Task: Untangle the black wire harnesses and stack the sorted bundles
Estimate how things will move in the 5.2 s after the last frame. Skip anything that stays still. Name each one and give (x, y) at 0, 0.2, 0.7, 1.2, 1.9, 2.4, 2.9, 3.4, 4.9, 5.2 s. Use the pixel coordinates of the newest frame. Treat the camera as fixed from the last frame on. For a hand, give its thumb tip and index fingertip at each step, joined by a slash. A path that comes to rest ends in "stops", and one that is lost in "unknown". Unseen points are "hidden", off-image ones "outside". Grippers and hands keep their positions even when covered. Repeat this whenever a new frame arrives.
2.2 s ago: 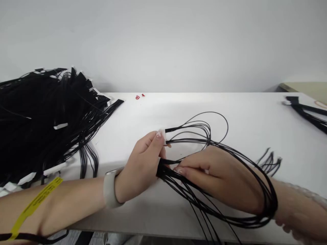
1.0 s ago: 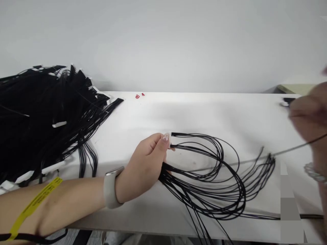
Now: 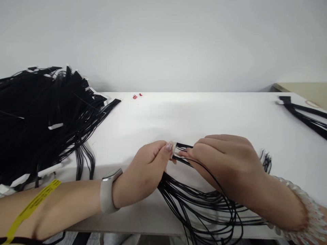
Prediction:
black wire harness with white connector: (198, 191) (199, 192) (199, 195) (194, 168) (197, 172) (198, 173) (198, 175) (197, 182) (192, 168) (195, 171)
left hand: (173, 144)/(166, 165) (173, 144)/(168, 165) (178, 149)/(173, 169) (160, 130)/(159, 152) (167, 135)/(163, 156) (166, 135)/(163, 154) (165, 137)/(160, 158) (170, 141)/(164, 161) (157, 130)/(156, 149) (158, 132)/(156, 153)
right hand: (197, 156)/(205, 167) (197, 155)/(204, 167) (190, 155)/(198, 168) (216, 178)/(242, 181) (178, 175)/(190, 184) (197, 167)/(203, 175) unknown

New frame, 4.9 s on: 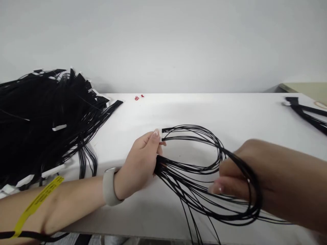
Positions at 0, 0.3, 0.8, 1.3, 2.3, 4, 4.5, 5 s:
black wire harness with white connector: (195, 171) (198, 175) (195, 170) (197, 172) (200, 178) (200, 189) (200, 177) (199, 173)
left hand: (160, 132)/(158, 151) (161, 134)/(158, 156) (161, 131)/(162, 150) (162, 136)/(160, 156) (167, 138)/(164, 158) (175, 144)/(169, 163) (165, 133)/(164, 153) (164, 133)/(163, 153)
right hand: (214, 182)/(252, 188) (195, 176)/(205, 186) (208, 176)/(224, 184) (184, 175)/(191, 188) (297, 82)/(282, 57) (197, 151)/(193, 152) (208, 164)/(230, 137) (182, 176)/(197, 188)

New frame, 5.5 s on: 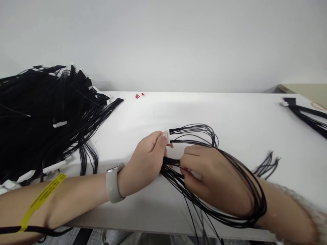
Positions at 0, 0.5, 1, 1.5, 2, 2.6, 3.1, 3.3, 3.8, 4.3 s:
black wire harness with white connector: (200, 170) (200, 172) (199, 179) (204, 184) (205, 186) (203, 187) (204, 189) (206, 190) (199, 179) (194, 164)
left hand: (169, 132)/(167, 150) (169, 133)/(164, 154) (172, 138)/(168, 157) (176, 144)/(168, 162) (175, 146)/(167, 163) (176, 149)/(167, 165) (177, 153)/(168, 168) (178, 154)/(169, 168) (173, 139)/(166, 158) (161, 127)/(162, 147)
right hand: (192, 168)/(196, 176) (293, 73)/(272, 63) (194, 145)/(193, 150) (194, 150)/(198, 160) (192, 149)/(199, 159) (191, 151)/(199, 160) (187, 154)/(195, 165) (187, 154)/(195, 166) (196, 145)/(198, 144) unknown

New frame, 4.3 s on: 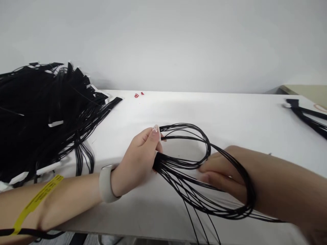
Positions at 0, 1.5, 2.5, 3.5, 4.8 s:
black wire harness with white connector: (193, 167) (197, 173) (198, 191) (195, 173) (197, 171)
left hand: (159, 128)/(160, 149) (162, 132)/(159, 153) (175, 146)/(167, 166) (162, 132)/(159, 153) (164, 132)/(161, 151)

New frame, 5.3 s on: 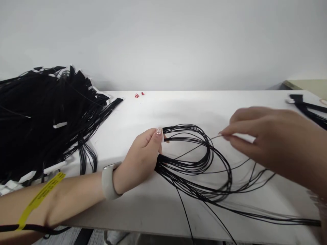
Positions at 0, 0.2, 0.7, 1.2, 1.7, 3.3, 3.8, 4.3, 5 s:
black wire harness with white connector: (194, 169) (194, 168) (195, 174) (198, 181) (200, 185) (195, 168) (194, 168) (195, 172) (192, 179)
left hand: (161, 129)/(157, 149) (162, 129)/(159, 149) (166, 133)/(163, 152) (172, 137)/(164, 156) (176, 140)/(168, 159) (158, 128)/(157, 149) (159, 130)/(159, 149) (163, 131)/(161, 153) (166, 136)/(162, 158)

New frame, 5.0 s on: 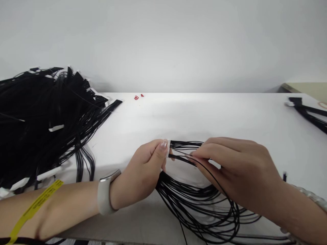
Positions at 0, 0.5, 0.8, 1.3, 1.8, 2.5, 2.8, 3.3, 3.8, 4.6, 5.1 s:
black wire harness with white connector: (195, 189) (197, 194) (198, 194) (193, 171) (200, 178) (197, 177) (199, 180) (198, 191) (199, 193) (195, 168) (196, 169)
left hand: (168, 142)/(163, 165) (172, 145)/(165, 166) (170, 142)/(163, 162) (158, 132)/(157, 154) (163, 138)/(160, 158) (162, 136)/(160, 157) (163, 138)/(159, 159) (170, 144)/(165, 164) (172, 146)/(165, 166) (155, 129)/(153, 151) (158, 132)/(157, 154)
right hand: (199, 157)/(196, 159) (199, 162)/(193, 163) (195, 165)/(206, 156) (182, 182)/(193, 192) (173, 182)/(186, 195) unknown

